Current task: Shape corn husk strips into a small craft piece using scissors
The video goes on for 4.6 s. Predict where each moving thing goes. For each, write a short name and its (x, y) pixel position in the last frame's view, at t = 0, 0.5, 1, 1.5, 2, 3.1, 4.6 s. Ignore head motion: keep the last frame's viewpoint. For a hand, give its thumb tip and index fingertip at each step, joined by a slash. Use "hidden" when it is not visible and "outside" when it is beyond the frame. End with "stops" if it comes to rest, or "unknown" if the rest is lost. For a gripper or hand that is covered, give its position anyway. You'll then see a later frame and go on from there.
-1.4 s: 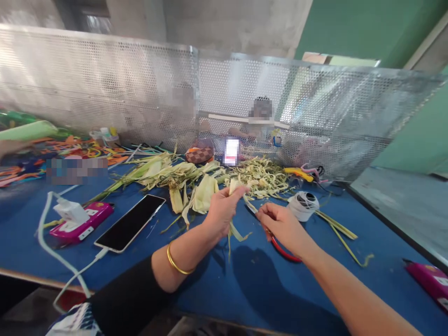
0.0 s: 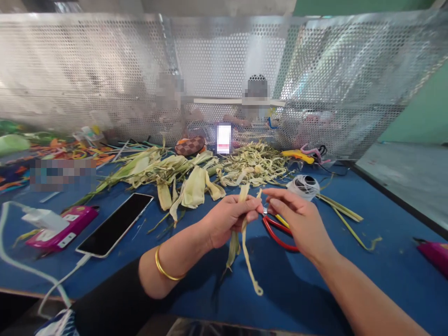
bunch of corn husk strips: (239, 222) (246, 233) (247, 237) (251, 241) (245, 228) (239, 223) (244, 242)
left hand: (264, 200)/(260, 214) (275, 215)/(272, 231) (282, 220)/(270, 241) (278, 219)/(269, 236) (255, 192)/(270, 200) (234, 180)/(230, 192) (277, 225)/(268, 242)
right hand: (267, 202)/(261, 197) (266, 205)/(268, 210) (264, 206)/(266, 212) (267, 205)/(265, 207) (245, 222)/(254, 233) (248, 233)/(258, 248) (260, 214)/(258, 212)

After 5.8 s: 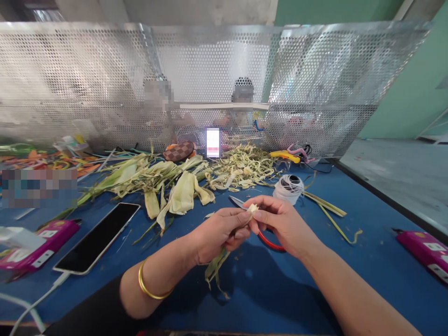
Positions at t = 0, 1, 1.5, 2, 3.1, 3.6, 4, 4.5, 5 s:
bunch of corn husk strips: (230, 243) (253, 201) (255, 184) (229, 209) (214, 221) (238, 216) (244, 215) (247, 210) (245, 214)
left hand: (258, 212)/(253, 231) (246, 209)/(237, 222) (225, 191)/(240, 206) (230, 199)/(236, 202) (223, 188)/(222, 194) (247, 213)/(246, 228) (248, 206)/(249, 226) (246, 210)/(243, 225) (247, 211)/(240, 228)
right hand: (249, 211)/(244, 209) (286, 181)/(286, 188) (282, 188)/(278, 194) (236, 232)/(233, 235) (220, 264)/(216, 257) (243, 209)/(244, 206) (247, 205)/(250, 211) (250, 206)/(248, 200) (245, 208)/(252, 211)

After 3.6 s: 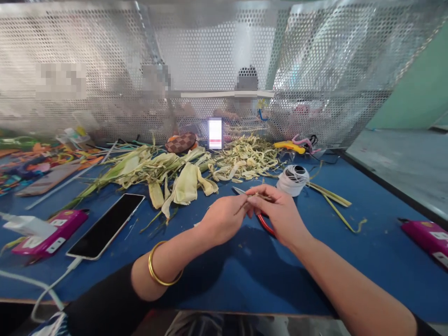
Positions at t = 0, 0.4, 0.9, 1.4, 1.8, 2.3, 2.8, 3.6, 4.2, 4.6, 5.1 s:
bunch of corn husk strips: (242, 205) (248, 204) (251, 200) (249, 204) (250, 203) (232, 203) (217, 212) (217, 223) (219, 223) (217, 220) (215, 215)
red and yellow handled scissors: (263, 217) (263, 217) (263, 217) (263, 217) (263, 217) (263, 217) (262, 223) stops
white spool wound with string: (293, 180) (293, 180) (293, 180) (293, 180) (293, 180) (293, 180) (293, 180) (293, 180) (259, 177) (280, 177) (295, 180)
left hand: (251, 203)/(250, 218) (252, 196)/(253, 215) (250, 200)/(247, 214) (250, 200)/(244, 218) (250, 205)/(249, 220) (239, 195)/(241, 207) (229, 188)/(232, 194) (233, 197)/(234, 200) (232, 196)/(232, 199) (229, 193)/(229, 195) (226, 190)/(227, 193)
right hand: (247, 198)/(247, 196) (251, 195)/(254, 200) (254, 195)/(252, 190) (249, 198)/(256, 201) (252, 194)/(254, 199) (265, 186)/(265, 192) (271, 216)/(271, 215) (262, 199)/(259, 204) (255, 177)/(260, 174) (272, 172)/(283, 166) (274, 237)/(260, 217)

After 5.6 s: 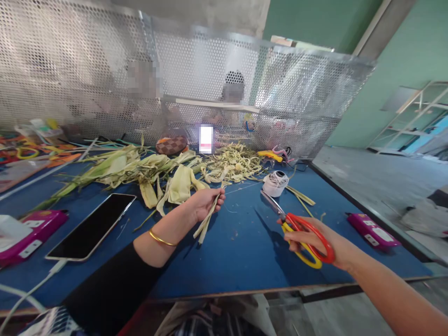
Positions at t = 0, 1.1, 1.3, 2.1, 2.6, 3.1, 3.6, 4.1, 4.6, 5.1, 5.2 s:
bunch of corn husk strips: (210, 214) (211, 214) (212, 215) (216, 214) (216, 216) (240, 211) (223, 197) (232, 191) (233, 213) (223, 196) (227, 205)
red and yellow handled scissors: (298, 231) (270, 219) (278, 218) stops
piece of thin white string: (243, 188) (235, 188) (231, 192) (240, 201) (244, 190) (245, 200) (235, 194) (239, 194) (242, 205) (233, 195) (236, 202)
left hand: (221, 190)/(223, 194) (230, 193)/(229, 197) (232, 192)/(230, 198) (236, 193)/(238, 201) (236, 197)/(237, 206) (245, 210)/(240, 221) (229, 196)/(231, 203) (233, 190)/(235, 198) (238, 213)/(239, 219) (228, 195)/(230, 201) (230, 204)/(232, 210)
right hand: (283, 235)/(279, 231) (251, 206)/(250, 204) (230, 198)/(227, 197) (243, 201)/(241, 204) (252, 182)/(252, 187) (249, 189)/(248, 194) (243, 201)/(239, 208) (242, 198)/(243, 204) (246, 196)/(242, 203) (240, 201)/(235, 207) (243, 200)/(237, 206)

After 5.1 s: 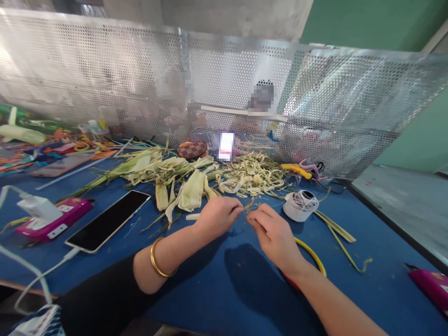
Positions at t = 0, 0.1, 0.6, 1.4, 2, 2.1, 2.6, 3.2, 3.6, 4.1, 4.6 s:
bunch of corn husk strips: (234, 211) (238, 222) (234, 208) (226, 227) (225, 241) (227, 241) (228, 243) (232, 246) (234, 246) (235, 245) (238, 243)
piece of thin white string: (246, 212) (248, 221) (247, 212) (247, 214) (250, 211) (250, 210) (243, 212) (244, 214) stops
left hand: (240, 210)/(242, 218) (241, 222)/(243, 229) (242, 205)/(243, 213) (244, 210)/(246, 217) (244, 213)/(246, 214) (243, 212)/(246, 214) (240, 210)/(246, 211) (243, 212)/(248, 213) stops
right hand: (253, 221)/(246, 227) (257, 221)/(249, 226) (249, 218)/(248, 224) (249, 218)/(249, 226) (254, 215)/(251, 220) (254, 215)/(252, 214) (246, 222)/(238, 221) (243, 220)/(241, 224) (243, 221)/(246, 228) (245, 220)/(244, 225) (249, 220)/(251, 227)

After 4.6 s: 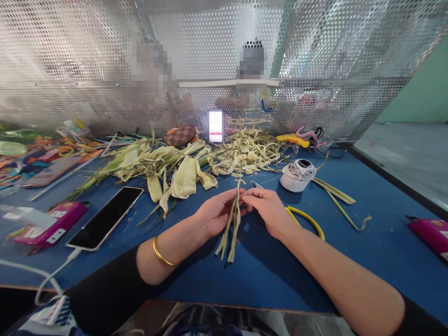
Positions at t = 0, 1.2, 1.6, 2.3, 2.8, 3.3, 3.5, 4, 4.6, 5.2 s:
bunch of corn husk strips: (233, 222) (229, 216) (229, 220) (231, 226) (228, 225) (228, 223) (226, 221) (228, 226) (239, 239) (238, 243)
piece of thin white string: (241, 192) (244, 189) (245, 191) (246, 195) (245, 196) (243, 191) (245, 189) (243, 195) (245, 202) (246, 202)
left hand: (237, 191)/(243, 192) (243, 200)/(250, 189) (246, 205)/(252, 194) (242, 200)/(239, 193) (240, 202)/(245, 199) (241, 190)/(237, 193) (237, 188)/(235, 190) (244, 197)/(241, 201) (245, 201)/(245, 205) (244, 199)/(244, 203)
right hand: (241, 198)/(244, 205) (244, 193)/(243, 198) (246, 194)/(244, 200) (247, 203)/(246, 208) (245, 205)/(245, 208) (249, 191)/(246, 193) (251, 189)/(249, 186) (249, 191)/(248, 196) (247, 199)/(249, 206) (249, 205)/(251, 211)

